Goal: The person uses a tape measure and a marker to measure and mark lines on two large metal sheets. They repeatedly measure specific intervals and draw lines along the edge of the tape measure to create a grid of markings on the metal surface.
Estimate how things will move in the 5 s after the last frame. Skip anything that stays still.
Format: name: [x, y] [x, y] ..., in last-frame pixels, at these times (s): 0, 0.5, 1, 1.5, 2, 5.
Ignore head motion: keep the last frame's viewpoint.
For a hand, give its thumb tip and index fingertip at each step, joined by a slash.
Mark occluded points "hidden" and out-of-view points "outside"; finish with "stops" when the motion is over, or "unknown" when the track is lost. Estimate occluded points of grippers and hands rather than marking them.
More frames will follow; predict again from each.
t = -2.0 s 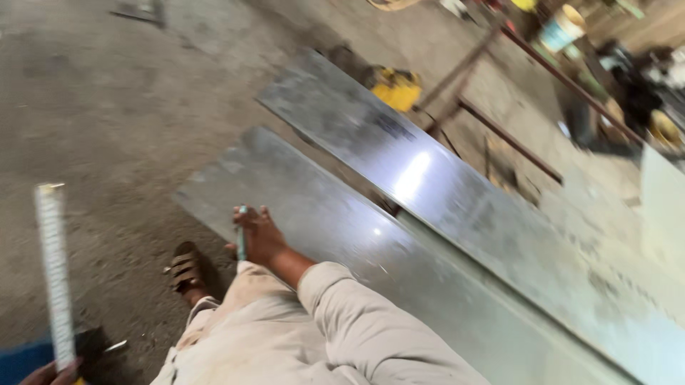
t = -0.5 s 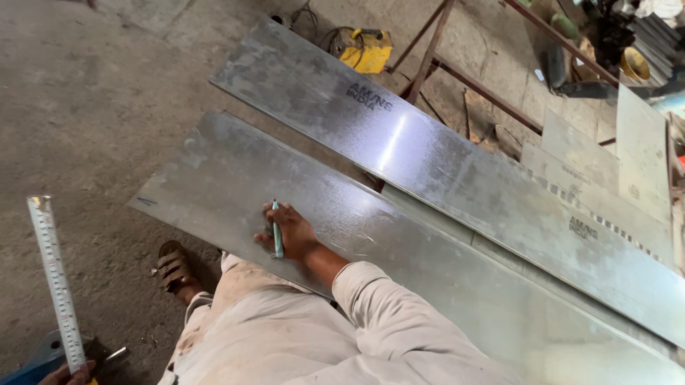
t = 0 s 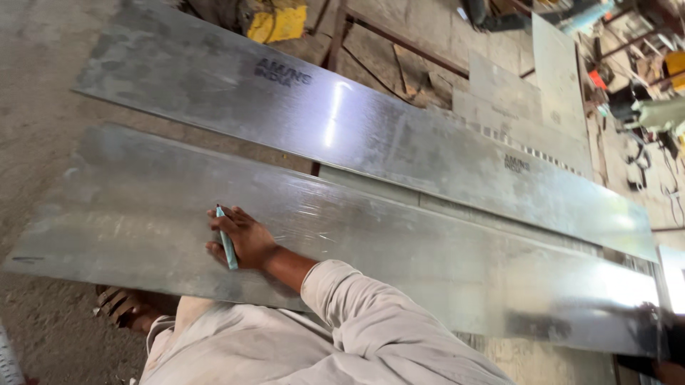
yellow tape measure: [6, 369] outside outside outside outside hidden
light green marker: [226, 237] [251, 176] [263, 131] [269, 133] [291, 93] [316, 165]
left hand: [66, 347]/[63, 348] outside/[35, 384] outside outside outside unknown
right hand: [212, 247]/[216, 224] [242, 176]/[248, 159] [269, 131]/[260, 121] [272, 131]/[264, 121] [271, 89]/[289, 70] [303, 158]/[300, 153]

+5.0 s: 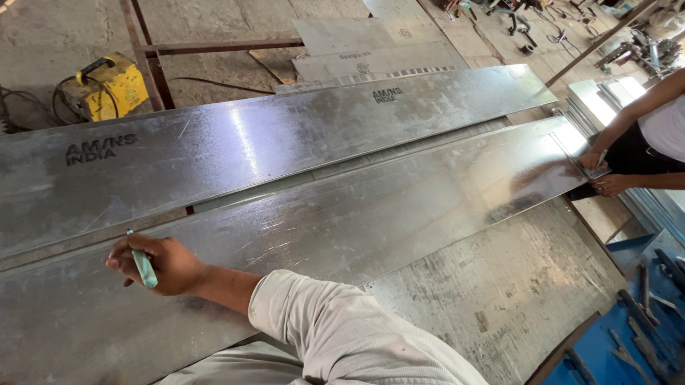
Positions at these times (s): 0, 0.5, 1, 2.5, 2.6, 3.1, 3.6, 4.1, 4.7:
light green marker: [141, 261] [153, 280] [145, 242] outside outside outside [73, 349] [97, 359] outside
long galvanized metal sheet: [300, 130] [300, 130] [246, 167] [201, 288] [197, 293] [165, 304] [177, 322] [186, 311] [175, 326]
right hand: [115, 268]/[116, 262] [135, 291]/[129, 277] [150, 243]/[132, 236] [171, 381]/outside outside outside [67, 373]/[52, 355] outside/[80, 356] outside

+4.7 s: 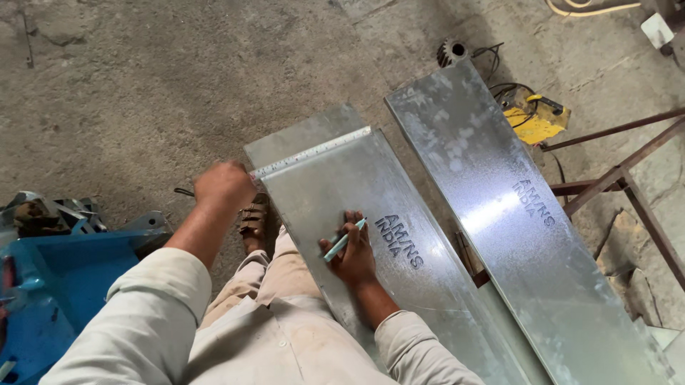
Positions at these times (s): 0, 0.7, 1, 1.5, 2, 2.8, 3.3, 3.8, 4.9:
yellow tape measure: [248, 179] [250, 165] [256, 168] [225, 184] [229, 186] [225, 185] stops
light green marker: [345, 240] [352, 240] [367, 201] [305, 169] [312, 180] [302, 175] [299, 176] [299, 175] [307, 172]
long galvanized metal sheet: [405, 287] [394, 269] stops
left hand: [246, 187]/[242, 179] [252, 170]/[248, 167] [252, 169]/[252, 169] [253, 180]/[254, 174] [256, 188]/[257, 178] [257, 192]/[258, 176] [256, 183]/[259, 175] stops
right hand: [323, 242]/[345, 228] [335, 237]/[351, 229] [367, 194]/[355, 188] [286, 165]/[286, 160] [296, 176]/[296, 171] [285, 171]/[286, 164] [282, 171]/[282, 164] [281, 170]/[282, 163] [286, 172]/[288, 173]

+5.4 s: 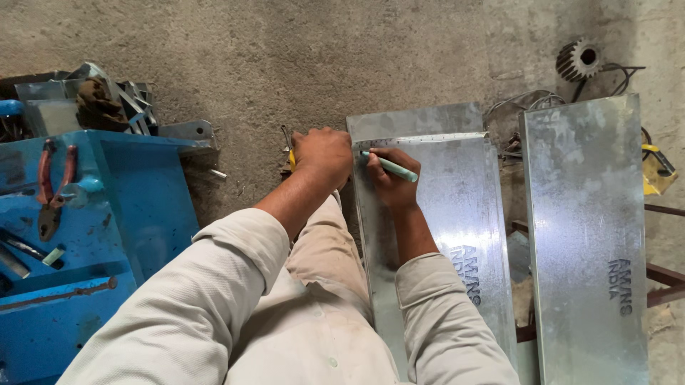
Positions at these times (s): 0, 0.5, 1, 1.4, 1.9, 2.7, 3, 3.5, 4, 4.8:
yellow tape measure: [300, 156] [299, 155] [327, 156] [324, 166] [326, 180] [243, 215] [232, 224] [237, 219] [231, 215] [219, 213]
light green marker: [391, 166] [407, 172] [378, 189] [383, 203] [390, 217] [449, 227] [500, 249] [497, 258] [501, 263] [391, 285]
long galvanized metal sheet: [444, 294] [444, 294] [458, 299] [471, 305] [477, 317] outside stops
long galvanized metal sheet: [591, 299] [591, 299] [591, 299] [591, 299] [591, 299] [591, 299] [591, 299] [558, 348] [561, 356] [472, 362]
left hand: [334, 164]/[339, 154] [334, 163]/[337, 152] [356, 136]/[349, 113] [347, 158]/[353, 130] [349, 180]/[357, 134] [258, 208]/[257, 196] [242, 217]/[244, 206] [247, 214]/[249, 201] [239, 213]/[241, 198] [228, 204]/[233, 188]
right hand: [372, 155]/[371, 152] [392, 162]/[393, 151] [356, 204]/[372, 175] [361, 216]/[379, 191] [369, 231]/[385, 206] [416, 225]/[450, 215] [482, 243]/[507, 240] [479, 261]/[506, 250] [498, 267]/[506, 251] [382, 286]/[387, 279]

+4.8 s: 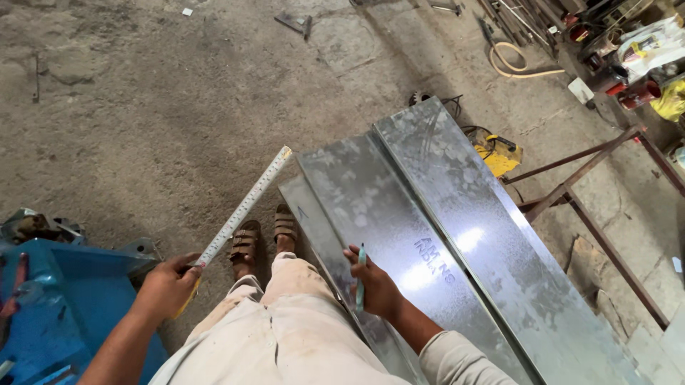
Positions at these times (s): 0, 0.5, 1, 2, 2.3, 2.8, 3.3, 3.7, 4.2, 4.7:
yellow tape measure: [193, 283] [189, 288] [215, 251] [226, 195] [223, 199] [230, 204] stops
light green marker: [361, 278] [388, 236] [365, 253] [365, 262] [388, 258] [324, 185] [324, 204] [326, 216] [324, 193] [317, 181]
long galvanized metal sheet: [439, 299] [438, 291] [415, 300] [406, 287] stops
left hand: [199, 270]/[199, 258] [196, 279]/[194, 267] [227, 248]/[222, 246] [247, 184]/[245, 181] [248, 188]/[257, 187] [258, 189]/[259, 188] [261, 195]/[261, 195] [259, 194]/[260, 193] stops
right hand: [355, 284]/[355, 273] [369, 241]/[380, 229] [344, 253]/[361, 242] [349, 263]/[361, 252] [380, 244]/[375, 241] [310, 183]/[310, 176] [312, 200]/[310, 195] [313, 212]/[311, 207] [310, 191]/[309, 188] [303, 180]/[302, 176]

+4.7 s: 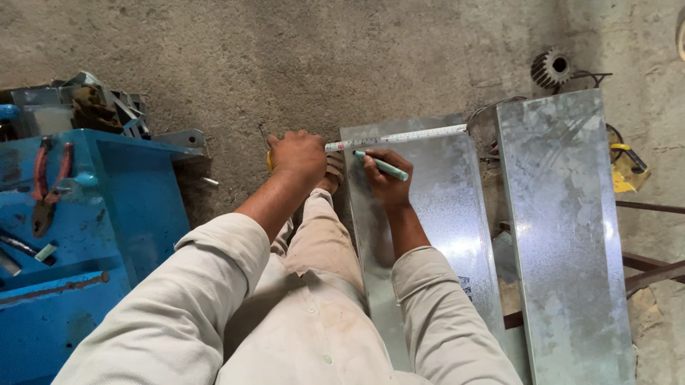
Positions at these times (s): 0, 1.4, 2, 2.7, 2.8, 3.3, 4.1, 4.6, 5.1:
yellow tape measure: [280, 158] [281, 156] [305, 177] [217, 252] [211, 256] [176, 264] [173, 260] [177, 252] [179, 238]
light green marker: [382, 165] [384, 160] [392, 215] [379, 216] [378, 214] [387, 223] [397, 236] [396, 236] [404, 266]
long galvanized metal sheet: [441, 315] [441, 315] [441, 315] [461, 341] [459, 342] [471, 350] [479, 360] [461, 358] [431, 359]
left hand: [315, 152]/[318, 152] [316, 150]/[317, 151] [321, 151]/[320, 137] [231, 234]/[232, 220] [225, 237]/[227, 223] [190, 241]/[188, 225] [186, 236]/[186, 220] [190, 231]/[193, 216] [194, 218]/[195, 217]
right hand: [367, 158]/[368, 153] [368, 153]/[369, 155] [378, 214]/[380, 201] [359, 225]/[375, 210] [363, 223]/[374, 208] [372, 228]/[384, 218] [382, 240]/[394, 232] [373, 240]/[393, 232] [384, 264]/[402, 258]

